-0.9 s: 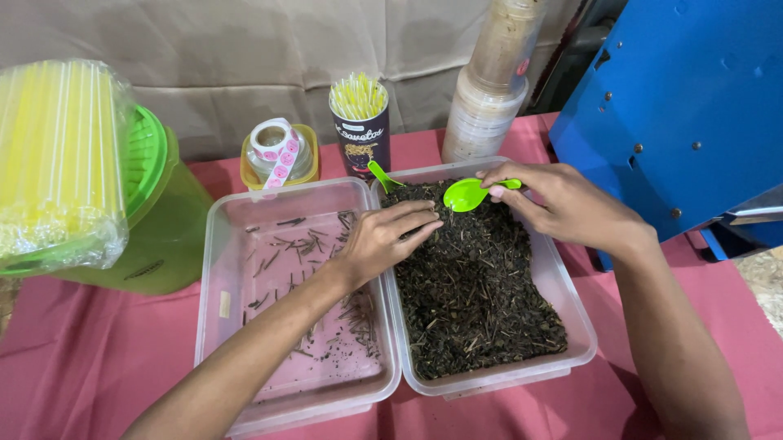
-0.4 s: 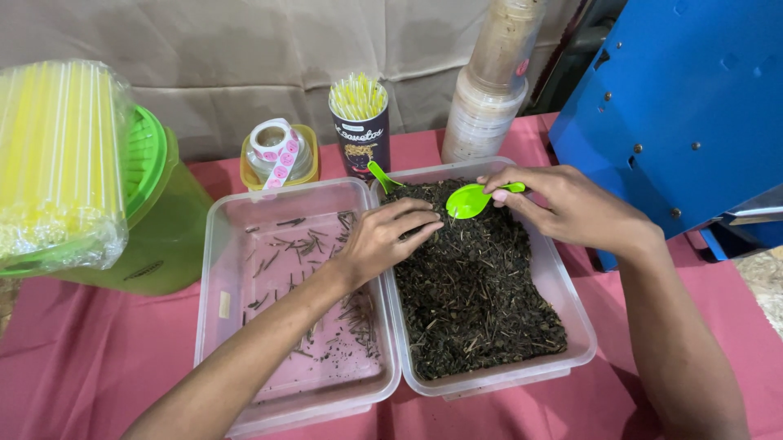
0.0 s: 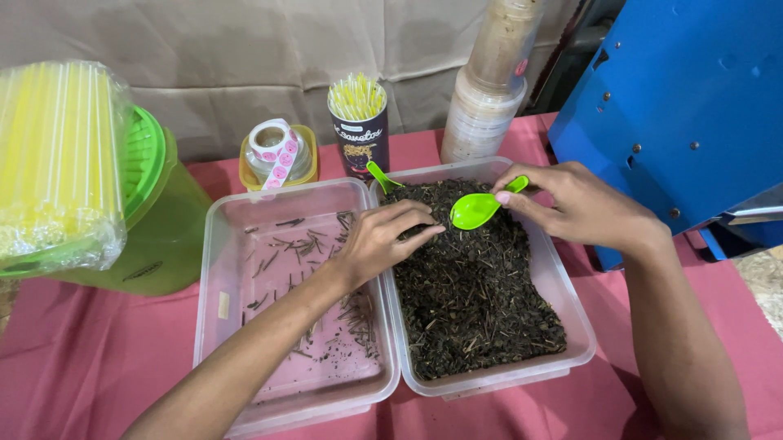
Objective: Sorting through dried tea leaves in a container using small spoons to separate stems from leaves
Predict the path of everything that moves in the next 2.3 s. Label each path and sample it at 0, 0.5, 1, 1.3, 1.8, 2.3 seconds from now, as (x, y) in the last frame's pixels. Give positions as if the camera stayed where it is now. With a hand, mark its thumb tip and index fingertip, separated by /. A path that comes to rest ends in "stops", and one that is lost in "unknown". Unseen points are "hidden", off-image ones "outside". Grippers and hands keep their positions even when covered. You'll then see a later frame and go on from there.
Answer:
green plastic spoon: (485, 205) (481, 208) (479, 202) (476, 199) (472, 183) (431, 198)
left hand: (441, 235)/(434, 223) (437, 231)/(437, 228) (431, 228)/(436, 224) (423, 223)/(431, 221) (407, 203)/(421, 194) (381, 188)/(393, 178)
right hand: (501, 204)/(489, 194) (499, 195)/(488, 198) (502, 186)/(489, 188) (503, 178)/(487, 181) (503, 188)/(478, 180) (454, 200)/(433, 189)

